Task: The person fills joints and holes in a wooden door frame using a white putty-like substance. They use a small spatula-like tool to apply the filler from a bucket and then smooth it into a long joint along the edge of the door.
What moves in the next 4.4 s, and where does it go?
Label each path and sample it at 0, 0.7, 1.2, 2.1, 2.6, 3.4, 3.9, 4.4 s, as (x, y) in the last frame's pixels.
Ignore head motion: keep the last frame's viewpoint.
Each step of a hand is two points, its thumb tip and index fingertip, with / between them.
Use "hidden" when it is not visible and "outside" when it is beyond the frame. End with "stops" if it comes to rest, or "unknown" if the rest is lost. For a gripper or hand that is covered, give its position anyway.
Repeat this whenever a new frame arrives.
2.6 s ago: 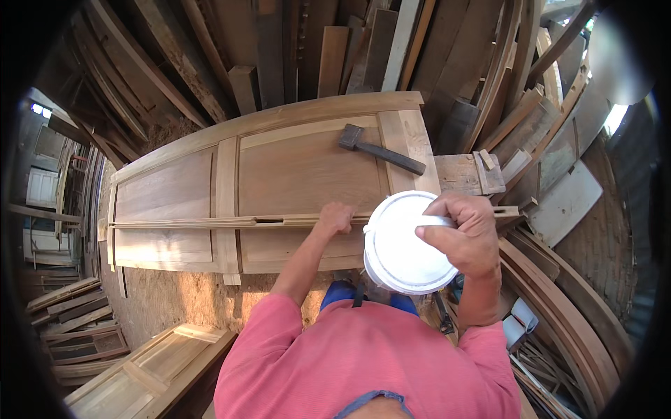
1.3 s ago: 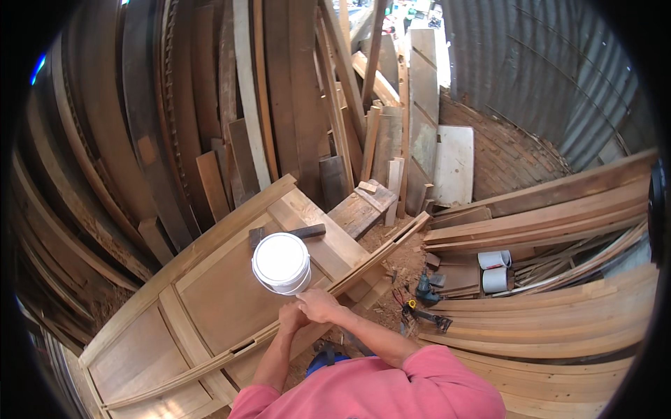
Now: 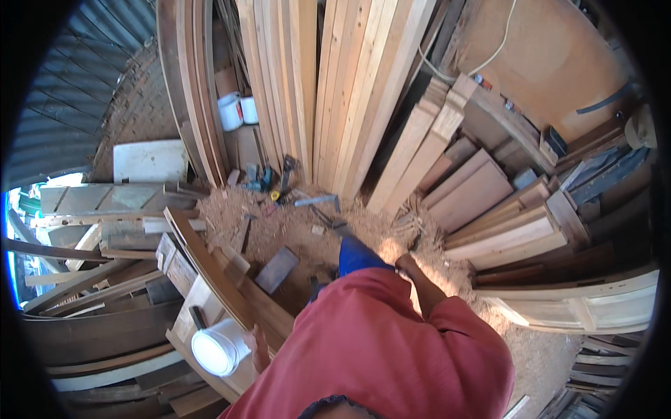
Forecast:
flat wooden spatula: hidden hidden hidden hidden hidden (449, 68) (320, 161) (267, 254)
long grooved wooden door stile: (233, 299) (235, 299) (223, 282) (292, 370) stops
left hand: (256, 323)/(255, 332) (258, 319)/(251, 327) (265, 299)/(257, 307) (337, 278)/(337, 285) (327, 267)/(330, 278) (363, 192)/(355, 193) (319, 187)/(325, 196) (274, 273)/(287, 275)
right hand: (396, 267)/(398, 266) (414, 246)/(414, 247) (465, 96)/(466, 94) (456, 70)/(457, 73) (449, 75)/(451, 73) (443, 69)/(441, 66) (323, 156)/(326, 159) (261, 244)/(253, 247)

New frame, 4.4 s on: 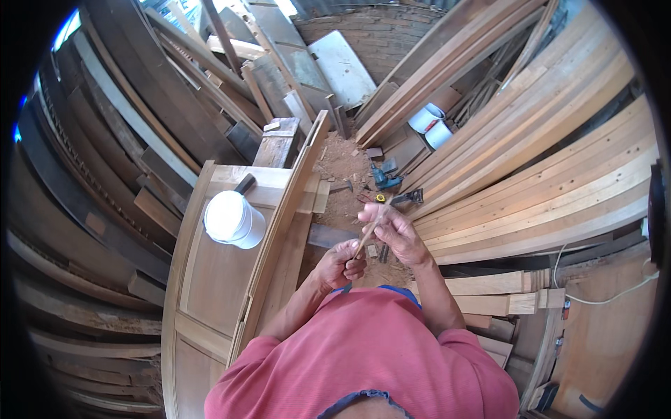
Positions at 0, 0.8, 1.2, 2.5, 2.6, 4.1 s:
flat wooden spatula: (370, 230) (318, 237) (311, 207) (246, 189) (249, 182) (226, 183)
left hand: (354, 243)/(358, 255) (310, 235)/(312, 239) (267, 235)/(273, 242) (222, 225)/(213, 226) (219, 226)/(213, 224) (213, 231)/(215, 229)
right hand: (379, 222)/(370, 216) (340, 242)/(339, 246) (318, 214)/(320, 212) (247, 201)/(255, 197) (249, 196)/(255, 198) (225, 199)/(232, 197)

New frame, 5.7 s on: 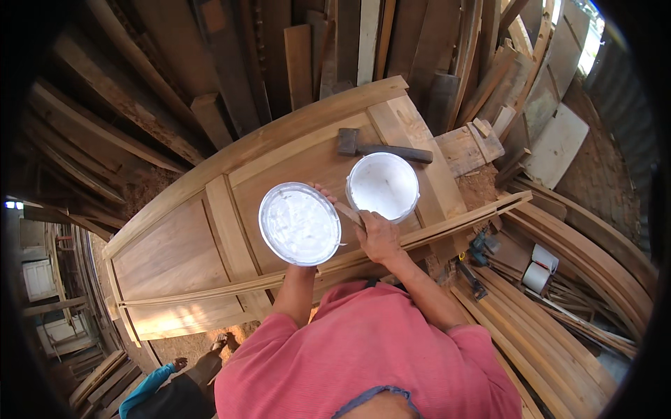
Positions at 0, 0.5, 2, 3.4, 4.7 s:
round white bucket lid: (300, 223) (277, 225) (308, 206) stops
flat wooden spatula: (351, 215) (370, 203) (373, 205) (434, 209) (431, 252)
long grooved wooden door stile: (325, 268) (325, 268) (325, 268) (344, 258) (313, 281)
left hand: (290, 201)/(312, 186) (270, 208)/(287, 196) (361, 186)/(362, 191) (393, 245)/(384, 248) (414, 268)/(416, 277)
right hand: (357, 228)/(361, 218) (377, 217)/(383, 217) (396, 226)/(392, 231) (434, 220)/(424, 216) (420, 266)/(411, 262)

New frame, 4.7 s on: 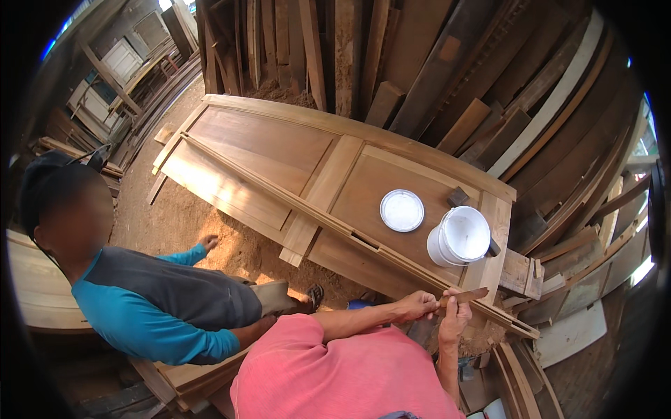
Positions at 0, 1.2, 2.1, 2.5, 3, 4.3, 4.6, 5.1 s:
flat wooden spatula: (464, 297) (481, 296) (487, 275) (476, 270) hidden hidden hidden hidden
long grooved wooden door stile: (372, 247) (372, 247) (371, 246) (393, 264) (362, 241) (335, 247) (354, 254) (357, 250)
left hand: (440, 304)/(435, 312) (428, 307)/(426, 307) (428, 246)/(425, 229) (442, 230)/(442, 226) (393, 263)/(404, 239) (349, 263)/(358, 258) (371, 269)/(378, 257) (372, 267)/(378, 259)
right hand: (454, 298)/(449, 291) (474, 297)/(470, 290) (480, 290)/(480, 286) (475, 274)/(477, 272) (507, 321)/(506, 324) (494, 308)/(492, 318) (495, 304)/(494, 315) (497, 303)/(496, 313)

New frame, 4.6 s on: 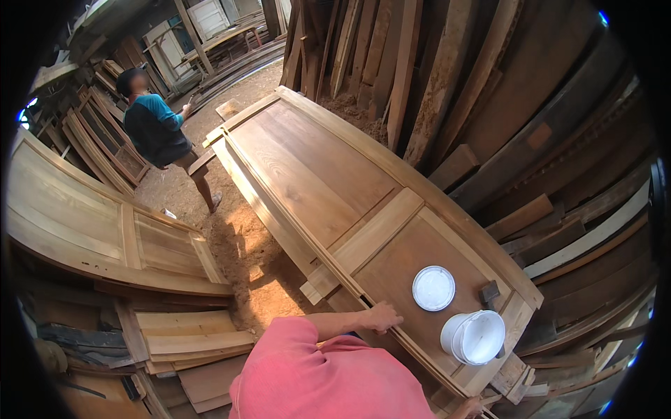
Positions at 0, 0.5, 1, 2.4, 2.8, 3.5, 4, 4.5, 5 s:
flat wooden spatula: hidden hidden hidden hidden hidden hidden (499, 394) (477, 334) (468, 324)
right hand: (477, 395)/(471, 404) (479, 395)/(474, 403) (477, 395)/(474, 403) (477, 395)/(473, 403) (482, 393)/(478, 401) (478, 394)/(473, 401) (495, 386)/(502, 392) (482, 344)/(482, 339) (473, 329)/(472, 328)

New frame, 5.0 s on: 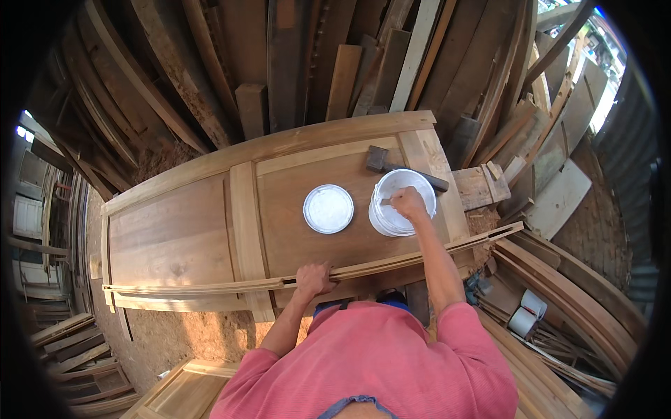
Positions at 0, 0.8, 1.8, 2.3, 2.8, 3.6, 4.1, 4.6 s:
flat wooden spatula: (388, 201) (420, 204) (509, 236) (498, 239) (496, 237) (512, 233) (453, 204) (387, 199)
long grooved wooden door stile: (304, 279) (309, 279) (349, 272) (351, 276) (349, 274) (342, 273) (332, 276) (330, 277)
left hand: (337, 282)/(330, 269) (335, 284)/(330, 267) (352, 281)/(357, 263) (352, 284)/(359, 268) (353, 281)/(359, 265) (355, 280)/(357, 263) (358, 280)/(359, 264) (366, 280)/(364, 264)
right hand: (396, 200)/(396, 200) (433, 213)/(430, 210) (520, 241)/(520, 239) (511, 238)/(511, 237) (510, 235)/(509, 232) (525, 235)/(524, 235) (468, 211)/(461, 204) (392, 201)/(393, 200)

